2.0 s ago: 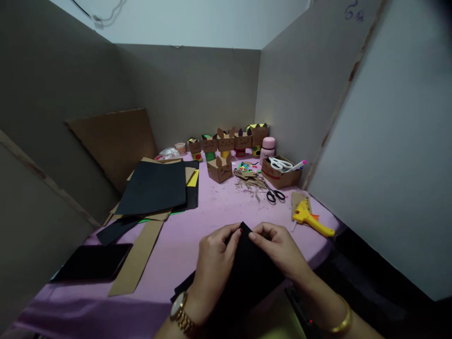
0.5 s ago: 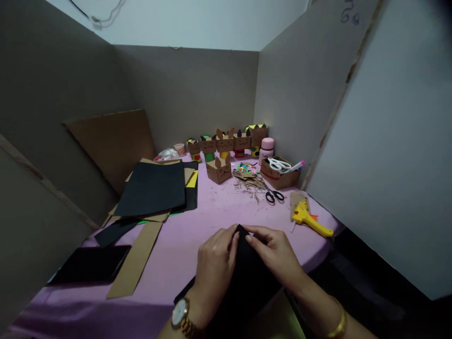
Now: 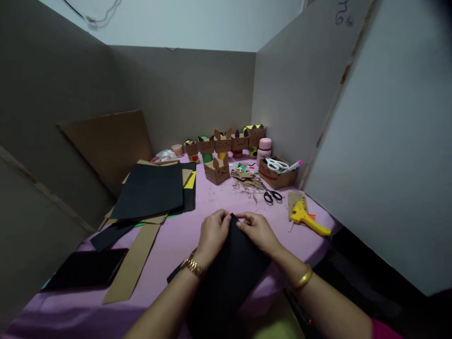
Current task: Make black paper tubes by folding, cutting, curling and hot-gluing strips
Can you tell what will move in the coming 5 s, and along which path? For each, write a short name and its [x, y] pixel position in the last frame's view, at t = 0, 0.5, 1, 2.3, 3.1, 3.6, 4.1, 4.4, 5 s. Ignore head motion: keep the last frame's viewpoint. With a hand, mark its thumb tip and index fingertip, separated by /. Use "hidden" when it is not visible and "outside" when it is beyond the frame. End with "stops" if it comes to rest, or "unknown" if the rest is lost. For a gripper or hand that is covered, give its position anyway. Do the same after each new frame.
folded black paper sheet: [230, 270] [221, 264] stops
right hand: [238, 224]/[234, 218] [245, 232]/[240, 226] [241, 285]/[233, 254] [247, 252]/[245, 232] [237, 249]/[231, 233] [260, 268]/[250, 250] [262, 269]/[253, 252] [263, 269]/[253, 252] [243, 257]/[237, 236]

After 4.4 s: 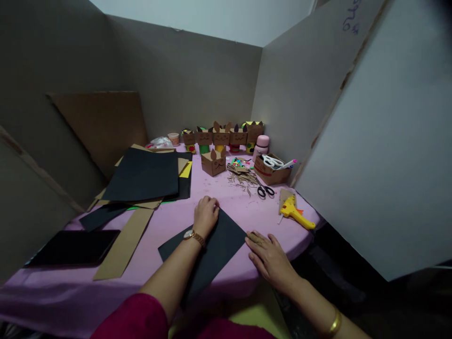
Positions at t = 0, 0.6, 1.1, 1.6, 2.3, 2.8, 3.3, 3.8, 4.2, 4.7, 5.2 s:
folded black paper sheet: [210, 250] [210, 251] [198, 250] [203, 254] [201, 255] [208, 244] [209, 244] [210, 243] [209, 242] [205, 243] [212, 240]
left hand: [220, 208]/[218, 203] [221, 209]/[221, 204] [234, 257]/[237, 238] [178, 243]/[172, 240] [160, 248]/[160, 240] [173, 225]/[178, 218] [259, 297]/[243, 256] [200, 304]/[201, 276] [180, 314]/[178, 287] [238, 241]/[230, 223] [199, 240]/[183, 225]
right hand: [252, 255]/[243, 240] [234, 244]/[229, 224] [237, 246]/[230, 227] [233, 247]/[230, 228] unknown

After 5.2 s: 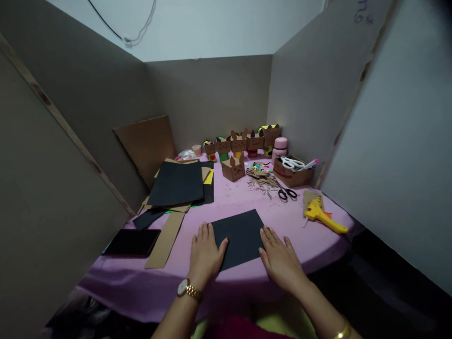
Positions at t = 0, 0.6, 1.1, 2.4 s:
left hand: [225, 238]/[210, 225] [221, 236]/[210, 223] [221, 236]/[210, 223] [228, 243]/[228, 228]
right hand: [263, 249]/[262, 231] [231, 227]/[235, 212] [256, 223]/[258, 208] [231, 255]/[226, 233]

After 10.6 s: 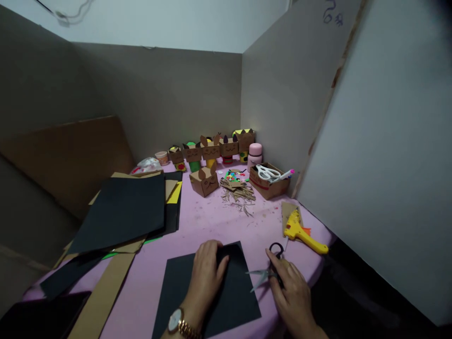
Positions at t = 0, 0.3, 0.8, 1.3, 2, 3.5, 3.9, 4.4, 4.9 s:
folded black paper sheet: [210, 287] [208, 288] [209, 281] [210, 281] [208, 284] [216, 275] stops
black-handled scissors: [270, 270] [287, 274] [289, 302] [293, 304] [286, 303] [290, 296] stops
left hand: [224, 256]/[224, 249] [221, 250]/[222, 246] [221, 250]/[221, 242] [221, 250]/[222, 247] [214, 251]/[218, 250] [253, 295]/[265, 279] stops
right hand: [273, 275]/[267, 252] [291, 283]/[282, 257] [296, 315]/[281, 285] [304, 319]/[284, 297] [298, 319]/[278, 301] [303, 314]/[281, 296] stops

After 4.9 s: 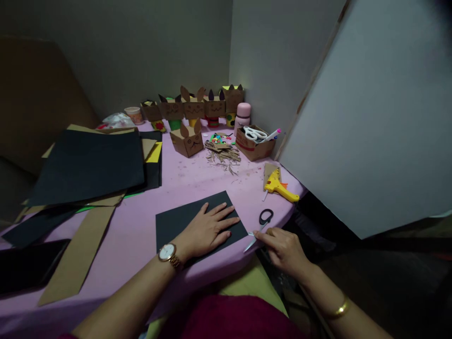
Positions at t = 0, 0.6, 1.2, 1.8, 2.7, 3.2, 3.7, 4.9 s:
folded black paper sheet: [200, 226] [201, 226] [203, 226] [205, 226] [205, 229] [205, 230] [205, 232] [213, 227]
black-handled scissors: [260, 233] [257, 237] [252, 241] [256, 235] [249, 244] [243, 246] [239, 253] [238, 250]
right hand: [271, 243]/[254, 234] [267, 248]/[250, 238] [261, 252]/[246, 241] [265, 247]/[248, 237] [261, 256]/[242, 244] [256, 260]/[238, 246] [250, 266]/[231, 252] [250, 264]/[231, 251]

